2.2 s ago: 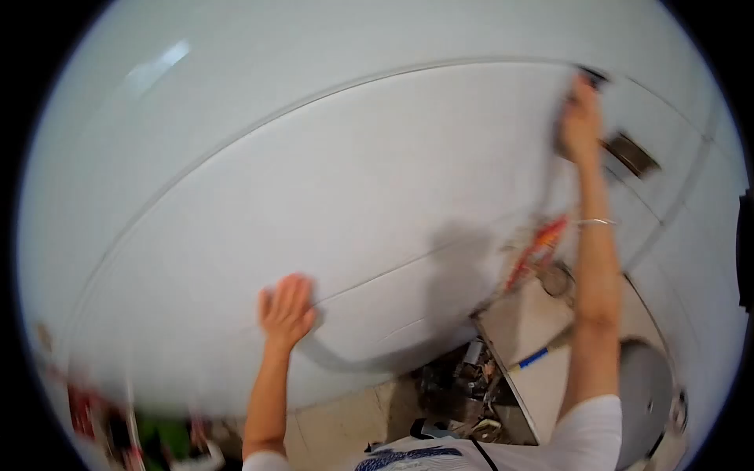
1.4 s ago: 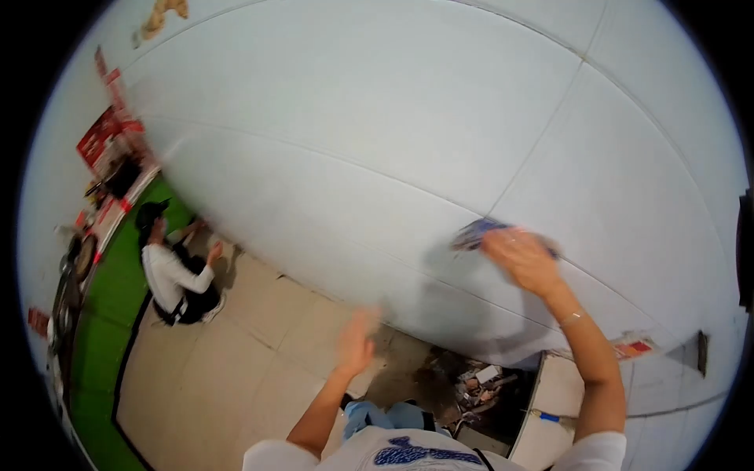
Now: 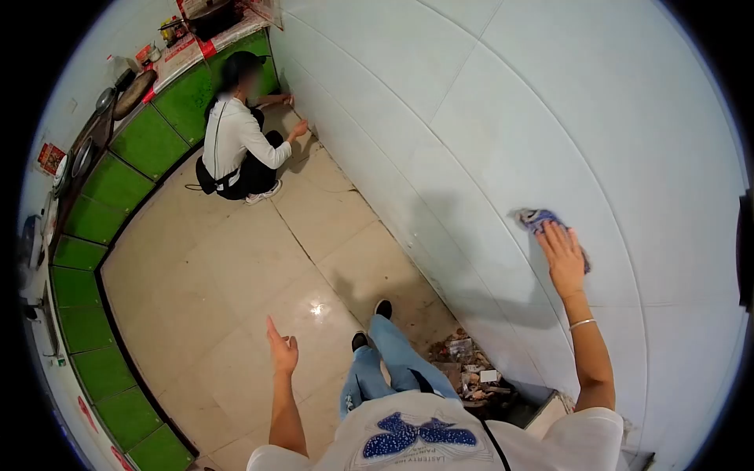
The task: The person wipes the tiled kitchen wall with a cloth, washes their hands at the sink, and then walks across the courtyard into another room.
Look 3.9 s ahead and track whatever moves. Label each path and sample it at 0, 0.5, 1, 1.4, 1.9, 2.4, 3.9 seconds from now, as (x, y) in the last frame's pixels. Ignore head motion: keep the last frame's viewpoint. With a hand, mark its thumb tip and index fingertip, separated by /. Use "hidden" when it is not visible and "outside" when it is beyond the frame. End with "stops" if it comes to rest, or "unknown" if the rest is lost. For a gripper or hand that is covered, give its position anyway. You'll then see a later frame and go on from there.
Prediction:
blue and grey patterned cloth: (550, 232) (443, 126) (493, 61) (432, 133) (463, 13) (421, 95) outside
left hand: (291, 336)/(266, 313) (287, 251)/(262, 228) (237, 222)/(221, 199) (265, 186)/(252, 162) (265, 215)/(249, 194) (248, 201)/(233, 181) (240, 188)/(222, 170)
right hand: (548, 246)/(539, 228) (447, 145)/(440, 128) (504, 79)/(482, 57) (434, 145)/(425, 133) (478, 26)/(451, 10) (422, 102)/(416, 95) unknown

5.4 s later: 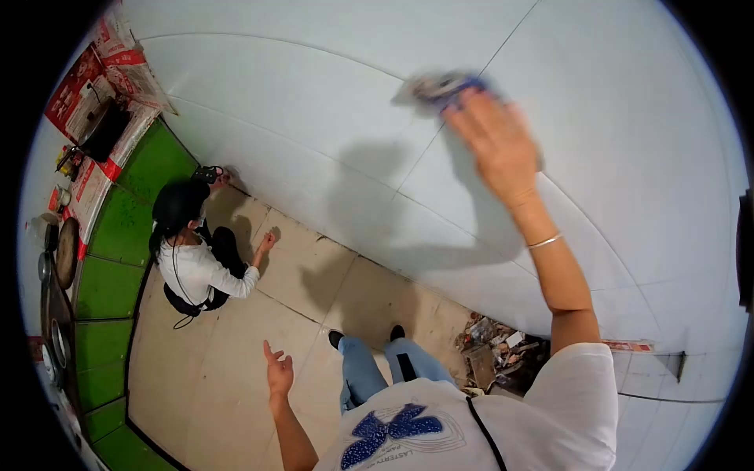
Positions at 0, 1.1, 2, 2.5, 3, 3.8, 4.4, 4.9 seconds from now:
blue and grey patterned cloth: (462, 100) (642, 287) (595, 365) (580, 373) (656, 328) (677, 331) (568, 322) (666, 348)
left hand: (287, 356)/(263, 340) (440, 366)/(427, 345) (528, 351)/(533, 336) (581, 376)/(586, 367) (648, 327)/(662, 328) (669, 328)/(679, 335) (562, 326)/(565, 327) (661, 348)/(667, 352)
right hand: (480, 129)/(460, 108) (639, 301)/(639, 295) (615, 367)/(611, 359) (595, 401)/(596, 395) (567, 421)/(566, 418) (560, 427)/(559, 424) (546, 445)/(545, 442) (552, 440)/(552, 436)

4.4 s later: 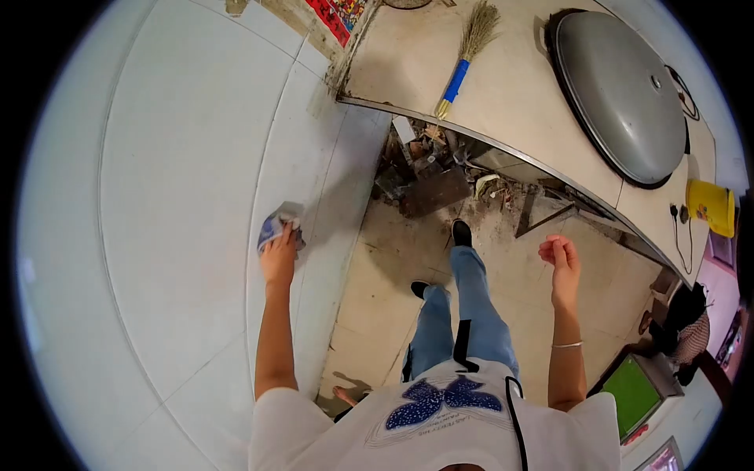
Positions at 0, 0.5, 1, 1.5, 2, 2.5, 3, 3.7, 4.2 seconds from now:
blue and grey patterned cloth: (280, 231) (75, 138) (293, 114) (282, 41) hidden (99, 224) hidden hidden hidden
left hand: (287, 245)/(292, 226) (98, 121)/(84, 88) (295, 119)/(304, 99) (285, 47)/(287, 28) unknown
right hand: (557, 238)/(548, 238) (543, 235)/(532, 235) (588, 184)/(579, 183) (581, 174)/(571, 174) (588, 133)/(576, 131) (539, 150)/(528, 154) (553, 148)/(541, 152) (584, 64)/(576, 70) unknown

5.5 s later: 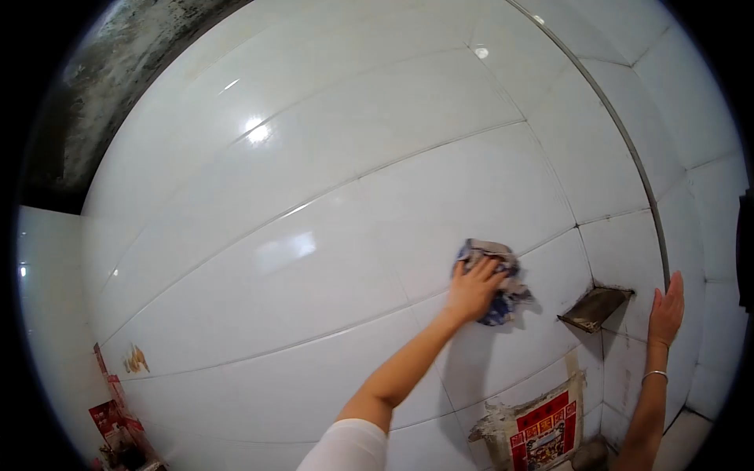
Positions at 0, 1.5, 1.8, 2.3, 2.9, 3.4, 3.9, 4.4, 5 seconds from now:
blue and grey patterned cloth: (490, 280) (467, 285) (449, 212) (483, 242) (449, 269) (535, 211) (270, 239) (456, 154) (525, 147)
left hand: (491, 284)/(502, 268) (460, 282)/(482, 276) (451, 215)/(463, 198) (485, 246)/(498, 231) (450, 273)/(469, 254) (535, 212)/(541, 196) (285, 227)/(271, 213) (465, 150)/(458, 132) (533, 145)/(529, 130)

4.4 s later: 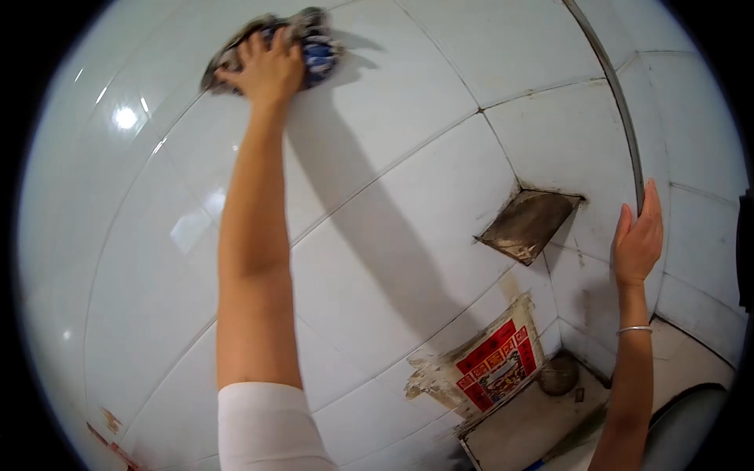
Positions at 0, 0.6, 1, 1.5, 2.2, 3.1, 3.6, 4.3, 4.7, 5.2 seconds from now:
blue and grey patterned cloth: (277, 53) (386, 20) (458, 131) (393, 33) (450, 166) (430, 216) (471, 152) (409, 281) (502, 276) (539, 296)
left hand: (288, 42)/(276, 25) (397, 14)/outside (461, 130)/(472, 116) (398, 19)/(395, 9) (454, 170)/(460, 145) (441, 229)/(461, 206) (475, 151)/(483, 134) (420, 285)/(431, 261) (505, 278)/(516, 260) (540, 305)/(550, 288)
right hand: (629, 201)/(649, 182) (629, 201)/(649, 182) (631, 202)/(651, 183) (628, 201)/(648, 182) (628, 203)/(649, 186) (626, 205)/(646, 187) (628, 205)/(648, 189) (627, 211)/(648, 194) (627, 216)/(651, 197) (628, 215)/(648, 201)

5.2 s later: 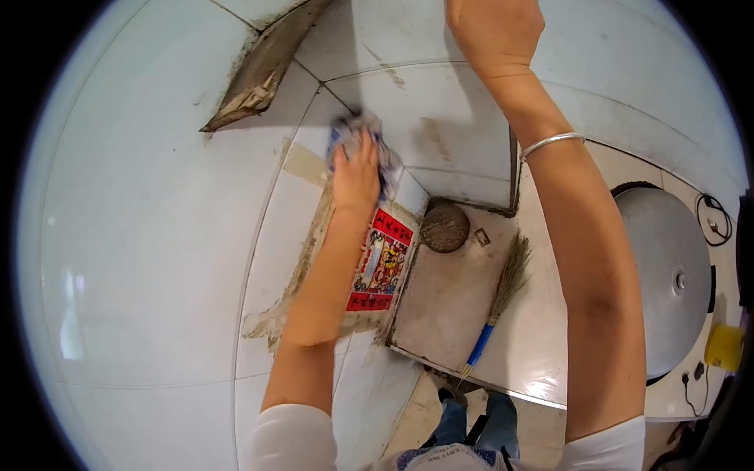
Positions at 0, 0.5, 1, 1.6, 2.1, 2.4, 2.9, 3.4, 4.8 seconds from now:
blue and grey patterned cloth: (360, 153) (313, 180) (288, 328) (345, 437) (254, 359) (313, 173) (266, 405) outside (668, 412)
left hand: (368, 163)/(371, 137) (318, 193)/(320, 164) (298, 341)/(297, 319) (336, 464)/(316, 449) outside outside outside outside outside/(605, 466)
right hand: outside outside outside (346, 423)/(342, 404) (255, 367)/(239, 346) (300, 172)/(307, 179) (269, 394)/(250, 379) outside unknown

